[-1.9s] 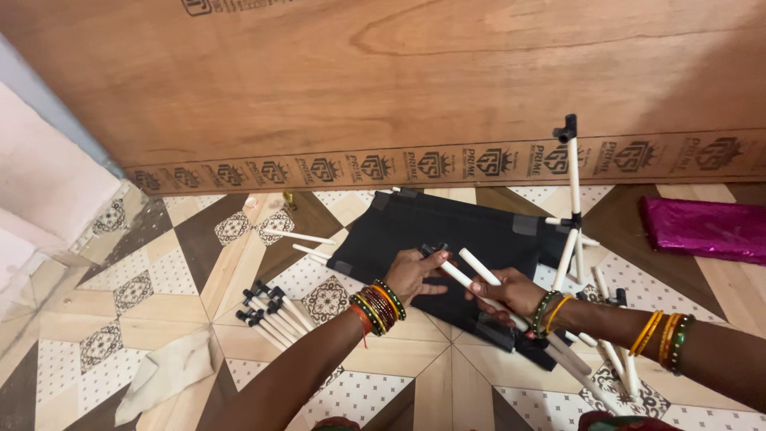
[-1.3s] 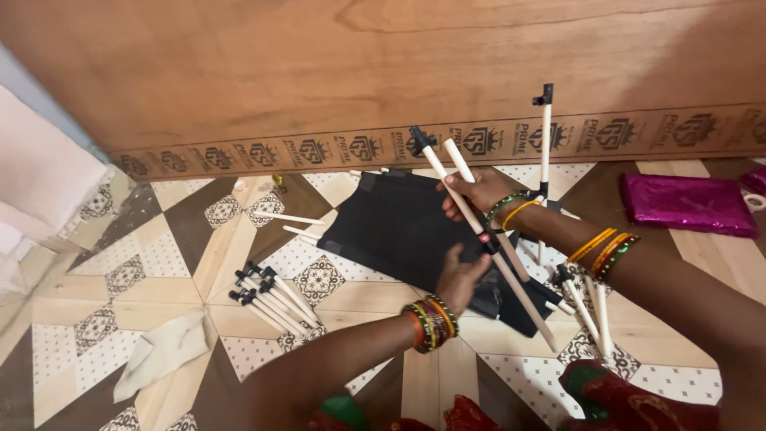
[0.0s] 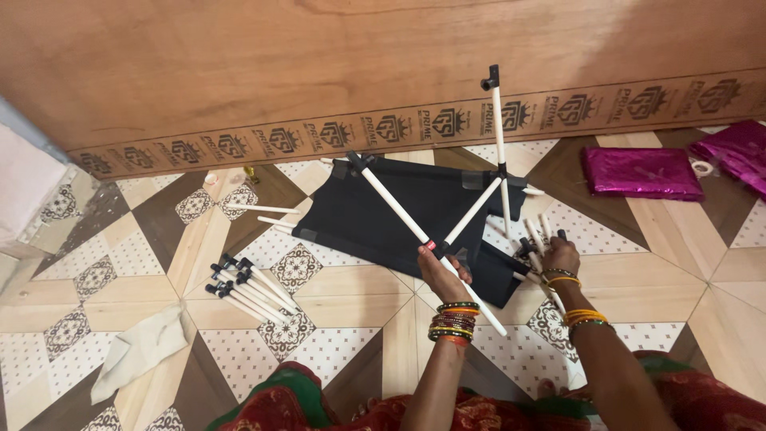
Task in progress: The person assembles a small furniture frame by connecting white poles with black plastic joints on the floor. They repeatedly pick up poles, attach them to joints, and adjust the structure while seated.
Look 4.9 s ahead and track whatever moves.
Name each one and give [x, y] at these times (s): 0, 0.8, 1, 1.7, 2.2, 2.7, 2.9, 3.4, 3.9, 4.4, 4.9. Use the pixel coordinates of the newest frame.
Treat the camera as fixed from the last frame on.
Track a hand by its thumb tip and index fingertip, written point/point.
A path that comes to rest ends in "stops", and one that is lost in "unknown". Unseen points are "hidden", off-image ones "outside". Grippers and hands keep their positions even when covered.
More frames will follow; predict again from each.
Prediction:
short white pole with black joint: [391, 201] [394, 202] [389, 202] [379, 195] [514, 193] [463, 229] [457, 231] [457, 236] [459, 240] stops
plain white pole: [541, 249] [557, 267] stops
short white pole with black joint: [498, 120] [501, 118] [497, 119] [510, 116] [505, 114] [482, 123] [474, 126] [478, 132] [488, 131] [482, 134] [490, 134]
long white pole: [473, 211] [479, 212] [479, 212] [488, 212] [478, 212] [460, 221] [455, 222] [455, 230] stops
white pole with red-marked black joint: [470, 292] hidden hidden hidden [473, 295] hidden hidden hidden hidden hidden [454, 330]
short white pole with black joint: [505, 201] [509, 199] [506, 200] [513, 196] [505, 200] [497, 204] [491, 205] [495, 214] [503, 213] stops
left hand: [416, 249]/[435, 247] [434, 248]/[454, 245] [434, 251]/[454, 247] [431, 255]/[454, 251] [430, 249]/[447, 247] [418, 256]/[427, 266] [413, 256]/[419, 267] [424, 257]/[420, 266] [409, 258]/[414, 263] [418, 257]/[415, 263] [404, 259]/[415, 263]
right hand: [549, 241]/[547, 232] [387, 210]/[405, 216] [384, 202]/[405, 230] [371, 198]/[390, 218] [494, 205]/[491, 209] [457, 214]/[451, 230] [449, 215]/[444, 231] [452, 215]/[451, 236] [454, 220]/[450, 239] stops

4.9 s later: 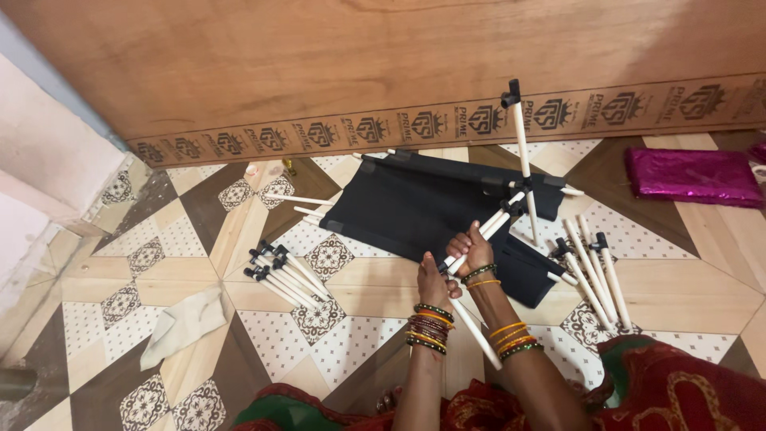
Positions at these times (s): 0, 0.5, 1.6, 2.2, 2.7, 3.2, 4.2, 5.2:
short white pole with black joint: [480, 241] [488, 243] [541, 234] [488, 256] [462, 248] [479, 161] [477, 173] [508, 186]
short white pole with black joint: [521, 132] [512, 134] [529, 149] [454, 187] [416, 176] [496, 168] [497, 154] [543, 160]
long white pole: [482, 231] [478, 235] [523, 240] [473, 269] [465, 273] [530, 283] [503, 298] [509, 307]
white pole with red-marked black joint: [474, 328] [472, 327] [515, 319] [531, 315] [547, 311] [612, 317] hidden hidden
short white pole with black joint: [531, 213] [526, 212] hidden [394, 258] [378, 277] [439, 260] [431, 259] [450, 262]
left hand: [426, 254]/[437, 259] [425, 251]/[439, 272] [481, 244]/[481, 243] [428, 232]/[417, 230] [400, 232]/[394, 235] [451, 244]/[441, 251] [446, 244]/[436, 252] [465, 251]/[458, 259]
right hand: [479, 221]/[473, 240] [477, 228]/[468, 229] [518, 243]/[510, 245] [477, 273]/[466, 276] [446, 254]/[447, 246] [481, 153]/[468, 174] [501, 146]/[475, 171] [545, 160]/[527, 132]

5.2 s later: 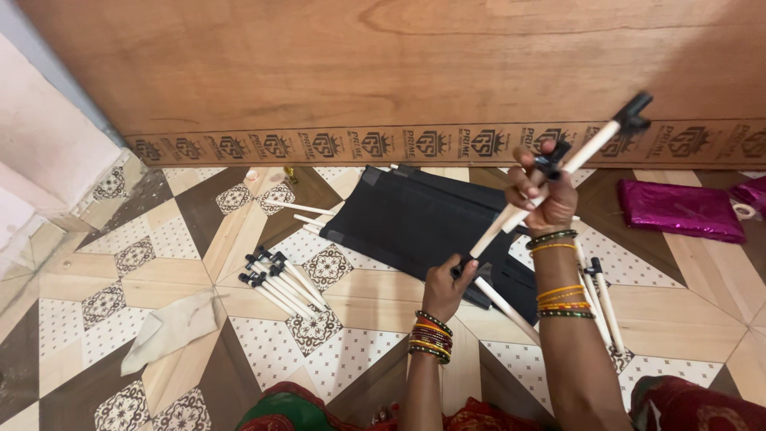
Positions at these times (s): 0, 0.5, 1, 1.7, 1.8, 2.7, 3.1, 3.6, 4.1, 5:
short white pole with black joint: [527, 198] [561, 227] [500, 303] [584, 285] [570, 297] [597, 273] [511, 289] [516, 311] [490, 276] [565, 290]
short white pole with black joint: [563, 174] [605, 196] [467, 254] [622, 240] [578, 245] [637, 231] [521, 236] [501, 260] [507, 255] [582, 277]
long white pole: [517, 317] [516, 268] [488, 283] [448, 252] [453, 261] [434, 257] [431, 196] [466, 209] [444, 227] [469, 212]
white pole with red-marked black joint: hidden hidden [587, 322] [511, 216] [519, 227] [636, 188] [506, 230] [467, 283] [483, 241] [572, 270]
short white pole with black joint: [460, 271] [414, 257] [403, 258] [365, 276] [371, 279] [349, 267] [414, 295] [418, 258] [441, 271] [443, 266]
left hand: [476, 260]/[467, 268] [423, 241]/[420, 253] [417, 243]/[411, 251] [375, 259]/[365, 262] [382, 260]/[369, 265] [350, 249]/[358, 266] [374, 246]/[385, 259] [430, 249]/[423, 246] [445, 259]/[435, 256] [446, 252]/[444, 255]
right hand: [564, 174]/[547, 147] [564, 180]/[575, 154] [466, 298]/[466, 282] [588, 234]/[577, 239] [559, 240]/[548, 253] [587, 241]/[589, 235] [488, 266]/[486, 259] [497, 294]/[480, 291] [483, 248]/[476, 240] [568, 287]/[581, 280]

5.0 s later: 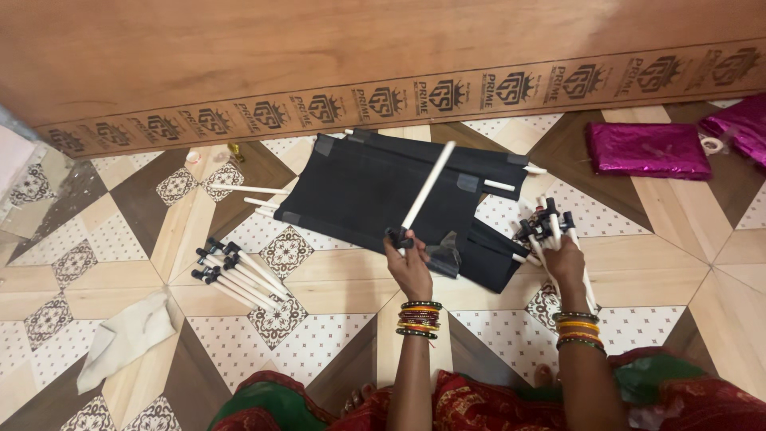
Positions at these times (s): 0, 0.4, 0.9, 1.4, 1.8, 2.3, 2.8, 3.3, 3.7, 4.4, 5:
long white pole: [429, 186] [475, 185] [511, 211] [557, 221] [557, 204] [428, 257] [568, 230] [567, 245] [567, 258] stops
white pole with red-marked black joint: [545, 233] [546, 243] [551, 268] [551, 268] [551, 268] [551, 268] hidden hidden hidden hidden hidden
short white pole with black joint: [405, 249] [432, 272] [429, 261] [452, 308] [422, 290] [435, 271] [556, 235] [581, 234] [591, 255] stops
black fabric panel with taped corners: [379, 199] [379, 199] [379, 199] [379, 199] [379, 199] [379, 199] [379, 199] [379, 199] [377, 202] [383, 201] [410, 186]
left hand: [409, 232]/[407, 234] [426, 236]/[426, 242] [443, 249]/[432, 249] [442, 234]/[449, 266] [399, 237]/[406, 252] [407, 242]/[414, 243] [430, 255]/[416, 260] [426, 253]/[427, 271] [411, 255]/[400, 255] [426, 242]/[423, 240] [421, 263]/[413, 262]
right hand: [544, 249]/[556, 239] [539, 207]/[545, 198] [512, 188]/[493, 214] [529, 218]/[509, 245] [531, 189]/[519, 220] [427, 270]/[430, 277] [566, 250]/[570, 238] [565, 258]/[579, 243] [538, 243]/[545, 235] [425, 262]/[428, 232] [475, 212]/[472, 196]

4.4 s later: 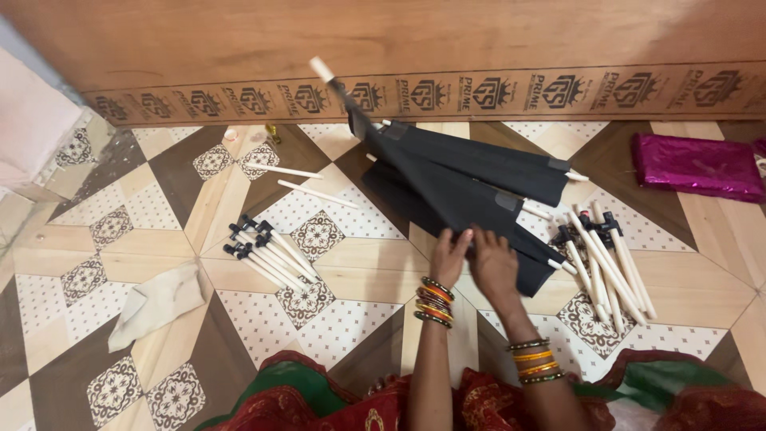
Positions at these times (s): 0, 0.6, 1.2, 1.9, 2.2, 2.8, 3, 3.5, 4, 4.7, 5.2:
black fabric panel with taped corners: [431, 186] [453, 175] [460, 177] [450, 59] [469, 145] [475, 157] stops
black fabric panel with white rods: [461, 233] [461, 233] [461, 233] [461, 233] [461, 233] [455, 218] [440, 233] [438, 239] [436, 247] [430, 168] [440, 153]
left hand: [467, 232]/[463, 230] [453, 255]/[445, 253] [456, 256]/[453, 254] [462, 249]/[446, 247] [469, 250]/[446, 246] [473, 248]/[444, 241] [456, 246]/[429, 242] [435, 255]/[403, 258] [435, 265]/[417, 270] [381, 224]/[386, 236] [377, 229]/[373, 228]
right hand: [466, 252]/[471, 222] [517, 207]/[515, 190] [519, 214]/[526, 184] [553, 118]/[551, 115] [540, 164]/[543, 150] [471, 210]/[484, 200] [447, 229]/[454, 225] [466, 243]/[473, 234] [477, 252]/[480, 217] [525, 199]/[530, 192] [521, 193]/[521, 182]

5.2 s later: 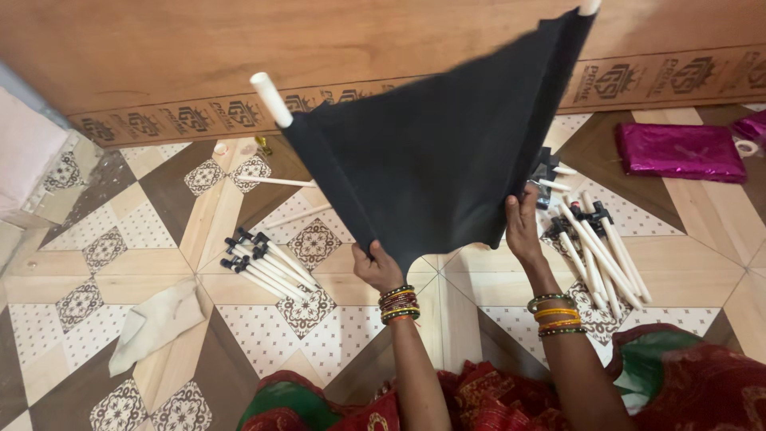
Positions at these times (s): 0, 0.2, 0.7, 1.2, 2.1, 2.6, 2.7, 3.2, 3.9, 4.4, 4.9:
black fabric panel with white rods: [431, 162] [422, 166] [402, 203] [430, 233] [449, 131] [444, 144] [426, 144] [369, 194] stops
bunch of white poles with black joints: [266, 263] [266, 263] [266, 263] [266, 263] [266, 263] [266, 263] [266, 263] [296, 265] [312, 275] [335, 279] [347, 272]
thin white rod: [276, 181] [276, 181] [276, 181] [276, 181] [276, 181] [276, 181] [276, 181] [324, 180] [345, 215] [370, 242] [381, 229]
thin white rod: [299, 214] [299, 214] [299, 214] [299, 214] [299, 214] [299, 214] [299, 214] [335, 222] [342, 242] [368, 274] hidden
left hand: [373, 240]/[369, 239] [367, 243]/[367, 246] [391, 242]/[393, 238] [411, 252]/[431, 238] [472, 260]/[448, 256] [477, 265]/[445, 257] [468, 262]/[440, 257] [337, 259]/[288, 273] [343, 284]/[305, 283] [371, 286]/[328, 289] [337, 295]/[327, 298]
right hand: [512, 198]/[511, 187] [510, 199]/[509, 188] [473, 217]/[479, 208] [447, 266]/[456, 232] [485, 190]/[484, 157] [476, 187]/[485, 152] [460, 183]/[470, 149] [368, 234]/[345, 200] [360, 256]/[355, 236] [384, 294]/[377, 271] [389, 283]/[386, 272]

